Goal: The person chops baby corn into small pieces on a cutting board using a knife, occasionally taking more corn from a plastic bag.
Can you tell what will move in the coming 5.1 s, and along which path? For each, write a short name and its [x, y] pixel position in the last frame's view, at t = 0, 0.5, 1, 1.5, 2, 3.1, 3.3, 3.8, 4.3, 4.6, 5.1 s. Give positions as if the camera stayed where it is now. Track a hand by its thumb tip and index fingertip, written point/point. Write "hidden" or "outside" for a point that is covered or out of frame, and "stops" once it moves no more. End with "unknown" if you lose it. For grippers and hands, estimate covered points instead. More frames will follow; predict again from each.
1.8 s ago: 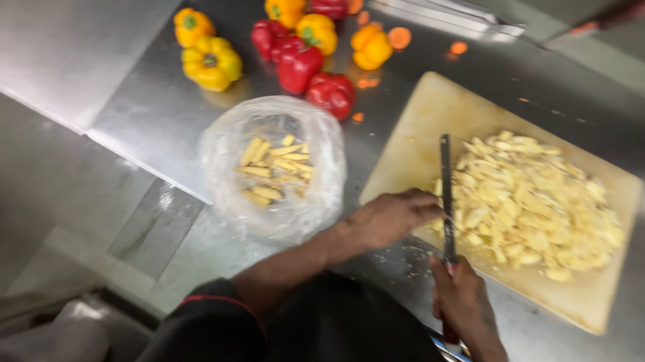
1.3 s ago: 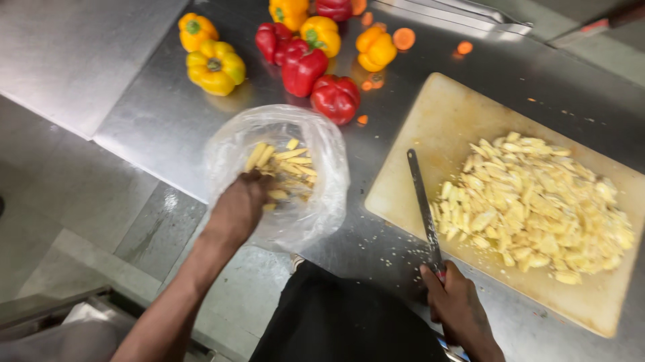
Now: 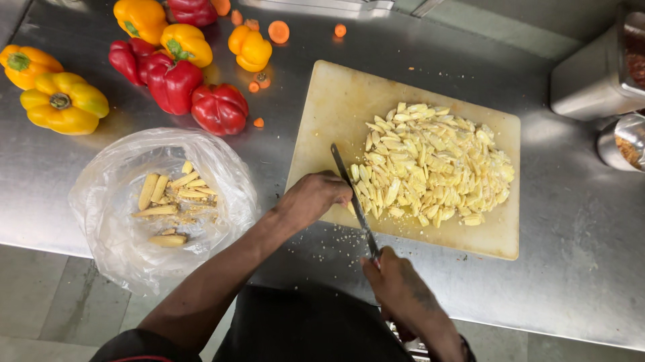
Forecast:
long kitchen knife: [366, 227] [418, 205] [371, 220] [355, 224] [363, 219] [363, 226] [365, 223] [396, 208] [363, 227] [367, 221] [373, 218]
baby corn cob: [147, 191] [147, 191] [147, 191] [245, 194] [343, 198] [348, 198] [349, 201] hidden hidden hidden hidden
baby corn cob: [167, 240] [167, 240] [167, 240] [167, 240] [167, 240] [167, 240] [167, 240] [167, 240] [196, 237] [182, 243] [356, 196]
left hand: [343, 199]/[341, 199] [381, 209]/[374, 156] [226, 208]/[239, 190] [137, 224]/[128, 216] [328, 189]/[348, 187] [337, 193]/[334, 193] [337, 195]/[335, 195] [366, 219]/[354, 163] [186, 239]/[198, 225] [171, 255]/[179, 235] [353, 196]/[358, 188]
right hand: [360, 257]/[375, 265] [400, 231]/[406, 245] [364, 245]/[371, 255] [353, 255]/[366, 266] [373, 261]/[367, 249] [363, 260]/[379, 267] [363, 256]/[378, 266] [382, 237]/[388, 248] [361, 258]/[375, 263] [364, 249]/[377, 257] [381, 263]/[377, 250]

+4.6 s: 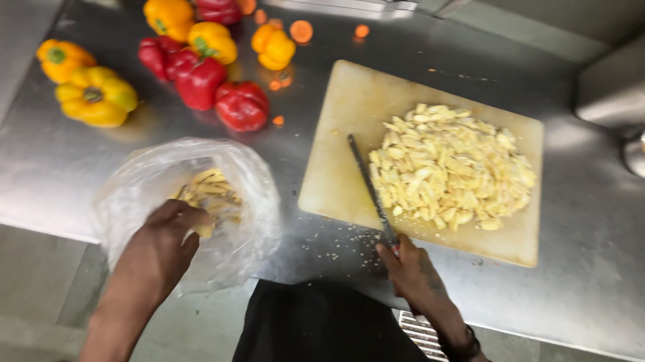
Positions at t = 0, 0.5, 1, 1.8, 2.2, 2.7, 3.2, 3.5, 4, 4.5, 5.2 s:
long kitchen knife: [383, 218] [390, 216] [384, 218] [389, 225] [400, 206] [379, 225] [381, 219] [387, 216] [388, 220] [380, 219] [448, 222]
baby corn cob: [205, 227] [375, 193] [374, 197] [376, 201] hidden hidden hidden hidden hidden hidden hidden
baby corn cob: [186, 202] [186, 202] [186, 202] [186, 202] [186, 202] [247, 203] [314, 203] [370, 197] [373, 201] [371, 196] hidden
left hand: [195, 237]/[203, 219] [371, 193]/[376, 185] [363, 188]/[363, 191] [367, 191]/[370, 192] [366, 192]/[372, 189] [205, 202]/[203, 190] [299, 207]/[308, 197] [367, 195]/[373, 188] [360, 187]/[365, 189] [360, 192]/[365, 192] [426, 221]/[431, 150]
right hand: [380, 246]/[392, 255] [395, 261]/[392, 248] [393, 249]/[406, 245] [389, 261]/[402, 276] [391, 239]/[397, 254] [374, 259]/[388, 271] [377, 247]/[389, 258] [390, 258]/[390, 246] [386, 253]/[406, 249] [383, 248]/[393, 259] [425, 242]/[426, 256]

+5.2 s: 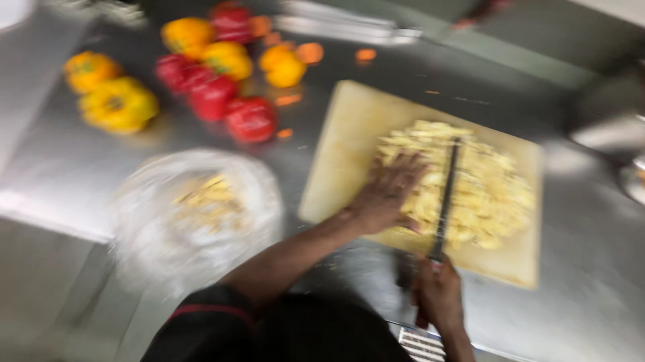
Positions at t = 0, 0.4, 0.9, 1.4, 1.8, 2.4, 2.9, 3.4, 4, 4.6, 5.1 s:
long kitchen knife: [440, 233] [377, 239] [377, 232] [386, 231] [379, 231] [375, 229] [365, 245] [361, 236] [374, 235] [386, 238] [378, 239]
clear plastic bag: [198, 221] [198, 221] [198, 221] [198, 221] [198, 221] [198, 221] [198, 221] [238, 229] [232, 221] stops
baby corn cob: hidden hidden hidden hidden hidden hidden hidden hidden [265, 203] [368, 212] [367, 212]
left hand: [419, 232]/[423, 164] [207, 209]/[215, 208] [194, 213]/[197, 206] [358, 202]/[369, 202] [354, 201]/[366, 203] [357, 201]/[363, 205] [231, 213]/[242, 209] [246, 204]/[251, 185] [245, 215]/[259, 206] [356, 203]/[357, 205] [358, 207]/[360, 207]
right hand: [419, 253]/[421, 267] [368, 268]/[376, 274] [373, 265]/[386, 275] [395, 277]/[390, 258] [385, 267]/[402, 268] [371, 254]/[380, 265] [362, 279]/[376, 281] [356, 271]/[368, 276] [368, 265]/[380, 277] [386, 272]/[400, 280] [373, 270]/[386, 279]

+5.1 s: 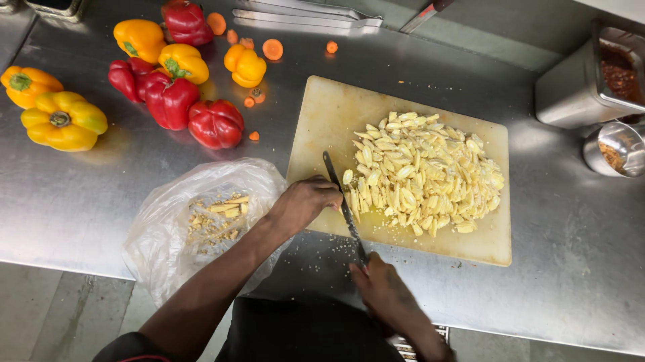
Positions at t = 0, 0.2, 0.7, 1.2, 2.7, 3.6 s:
long kitchen knife: [354, 233] [346, 217] [347, 233] [358, 223] [336, 231] [351, 225]
left hand: [330, 204]/[332, 203] [325, 211]/[340, 204] [163, 217]/[162, 204] [298, 206]/[304, 199] [213, 225]/[220, 209] [320, 200]/[317, 202]
right hand: [352, 265]/[365, 271] [345, 253]/[356, 263] [343, 262]/[357, 270] [357, 252]/[366, 253] [339, 263]/[353, 270] [356, 263]/[368, 264]

